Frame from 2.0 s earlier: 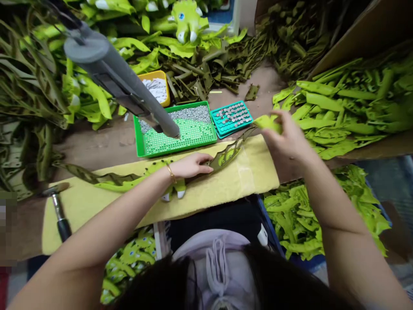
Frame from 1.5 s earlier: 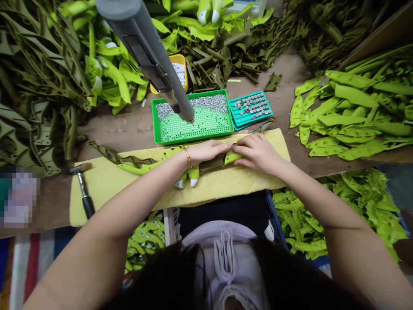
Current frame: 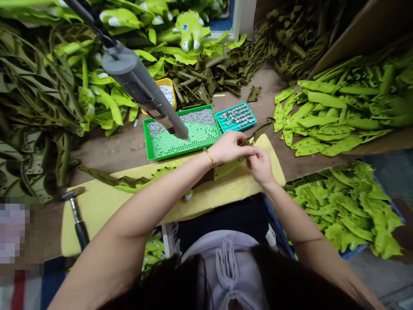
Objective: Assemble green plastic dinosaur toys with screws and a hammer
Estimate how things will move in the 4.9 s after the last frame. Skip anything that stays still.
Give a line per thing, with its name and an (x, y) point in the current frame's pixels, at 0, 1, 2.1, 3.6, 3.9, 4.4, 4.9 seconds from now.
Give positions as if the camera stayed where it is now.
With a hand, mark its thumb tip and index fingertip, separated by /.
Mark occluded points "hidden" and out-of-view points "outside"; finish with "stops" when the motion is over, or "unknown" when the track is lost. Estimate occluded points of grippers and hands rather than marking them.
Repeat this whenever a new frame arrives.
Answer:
green dinosaur toy with olive limbs: (170, 172) (161, 176) (159, 174) (162, 172) stops
curved green plastic cover: (229, 167) (216, 167) (212, 162) (214, 165) (210, 163) (209, 165) (208, 167)
gray electric screwdriver: (145, 91) (145, 91) (210, 112) (211, 106) (208, 109) (216, 139) (216, 156)
left hand: (260, 149)/(243, 150) (215, 172)/(211, 169) (205, 173)/(205, 161) (200, 176)/(205, 168) (200, 173)/(198, 164) stops
right hand: (247, 148)/(250, 159) (205, 156)/(209, 159) (189, 115)/(196, 113) (190, 110)/(198, 104) (187, 115)/(198, 108) (198, 147)/(200, 128) (193, 162)/(199, 142)

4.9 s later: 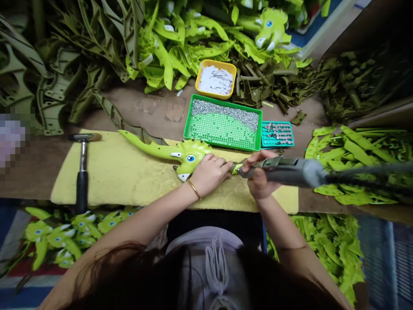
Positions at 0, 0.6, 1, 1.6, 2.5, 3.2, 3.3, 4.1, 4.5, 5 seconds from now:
green dinosaur toy with olive limbs: (193, 157) (192, 156) (193, 155) (193, 157) (193, 157) (193, 157) (194, 158) (200, 155) (199, 155) (202, 158)
curved green plastic cover: (238, 169) (241, 168) (242, 168) (242, 169) (239, 169) (242, 169) (242, 170) hidden hidden (263, 166)
gray electric screwdriver: (284, 171) (279, 122) (275, 122) (295, 147) (279, 151) (280, 120) (276, 121) (274, 150) (256, 160) (260, 113)
left hand: (230, 174)/(231, 163) (230, 174)/(231, 163) (229, 174)/(230, 163) (231, 174)/(231, 163) (230, 174)/(231, 163) (207, 183)/(211, 177) (188, 185)/(186, 183) (207, 171)/(207, 168) (208, 172)/(206, 169) (191, 174)/(183, 165)
right hand: (258, 166)/(263, 148) (260, 118)/(266, 111) (256, 120)/(259, 116) (268, 151)/(274, 135) (248, 153)/(257, 137) (263, 113)/(269, 109) (257, 115)/(262, 112) (241, 160)/(244, 139) (223, 171)/(229, 150) (239, 110)/(241, 110)

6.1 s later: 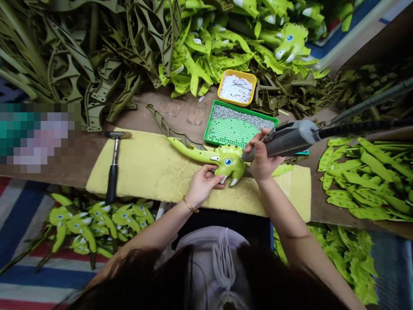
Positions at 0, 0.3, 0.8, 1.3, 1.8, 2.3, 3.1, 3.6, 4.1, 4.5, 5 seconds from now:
green dinosaur toy with olive limbs: (230, 162) (230, 163) (231, 162) (230, 161) (228, 161) (229, 164) (230, 166) (223, 168) (222, 169) (231, 170) (230, 168)
curved green plastic cover: (282, 171) (284, 170) (283, 168) (282, 169) (281, 170) (281, 172) (280, 174) (276, 176) (277, 176) (278, 175) (273, 172)
gray electric screwdriver: (284, 140) (286, 119) (282, 119) (280, 186) (262, 190) (301, 132) (292, 126) (249, 145) (252, 171) (257, 116) (273, 120)
left hand: (226, 177)/(217, 170) (226, 177)/(217, 170) (226, 177)/(216, 171) (229, 186)/(218, 171) (228, 185)/(218, 172) (228, 186)/(215, 173) (225, 185)/(217, 171) (194, 158)/(182, 155) (193, 155)/(187, 156) (199, 155)/(192, 154) (198, 157)/(191, 153)
right hand: (258, 144)/(264, 133) (271, 116)/(271, 112) (261, 117)/(265, 112) (250, 194)/(256, 168) (235, 197)/(242, 171) (270, 136)/(268, 123) (261, 137)/(259, 119) (222, 157)/(224, 137) (221, 170)/(228, 147) (235, 113)/(241, 109) (237, 130)/(245, 109)

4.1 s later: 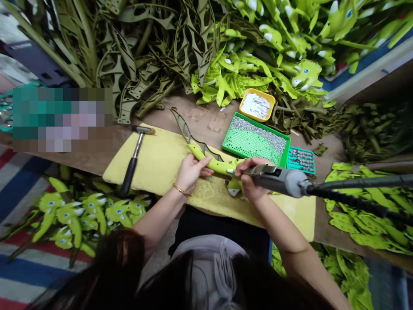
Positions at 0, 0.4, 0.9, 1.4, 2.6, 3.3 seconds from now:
green dinosaur toy with olive limbs: (237, 176) (247, 177) (246, 175) (237, 178) (246, 179) (244, 174)
gray electric screwdriver: (277, 179) (281, 133) (310, 140) (269, 162) (282, 123) (240, 131)
right hand: (249, 175)/(255, 155) (262, 127)/(265, 124) (273, 142)/(279, 126) (231, 163)/(239, 142) (255, 121)/(259, 115) (204, 135)/(206, 126)

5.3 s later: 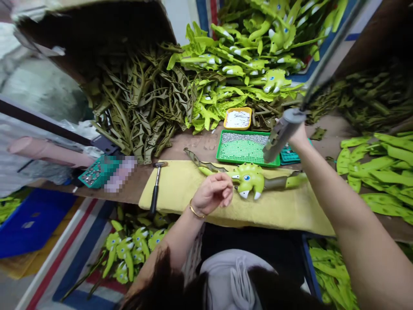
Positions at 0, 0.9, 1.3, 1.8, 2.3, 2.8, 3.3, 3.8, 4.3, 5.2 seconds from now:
green dinosaur toy with olive limbs: (250, 179) (189, 211) (171, 207) (163, 191) (133, 214) (147, 228) (159, 225) (168, 221) (166, 222) (114, 263)
curved green plastic cover: (296, 181) (253, 167) (146, 127) (124, 125) (104, 152) (161, 167) (188, 177) (179, 175) (190, 174) hidden
gray electric screwdriver: (283, 133) (263, 135) stops
black-handled hammer: (156, 187) (156, 187) (156, 187) (156, 187) (156, 186) (196, 166) (206, 170) (183, 204) (191, 179) (206, 193)
left hand: (229, 182)/(229, 188) (185, 229)/(174, 224) (177, 232)/(180, 240) (163, 213)/(171, 214) (135, 231)/(137, 232) (141, 249)/(137, 248) (152, 246)/(138, 249) (162, 240)/(152, 242) (160, 239)/(146, 235) (107, 287)/(101, 294)
right hand: (278, 121)/(279, 122) (354, 240)/(354, 232) (180, 239)/(181, 232) (160, 219)/(164, 214) (139, 204)/(146, 199) (190, 183)/(189, 169) (211, 185)/(207, 173) (189, 220)/(182, 212) (198, 210)/(190, 194) (212, 207)/(213, 197)

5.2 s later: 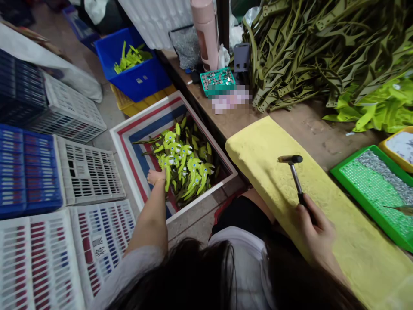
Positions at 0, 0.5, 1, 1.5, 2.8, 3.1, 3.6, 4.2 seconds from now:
black-handled hammer: (299, 189) (286, 141) stops
green dinosaur half shell: hidden hidden hidden outside (402, 265) (402, 262) (393, 254) (372, 251)
left hand: (165, 166)/(160, 165) (245, 139)/(242, 132) unknown
right hand: (300, 209)/(302, 199) (277, 195)/(277, 182) outside outside outside outside outside outside/(401, 273)

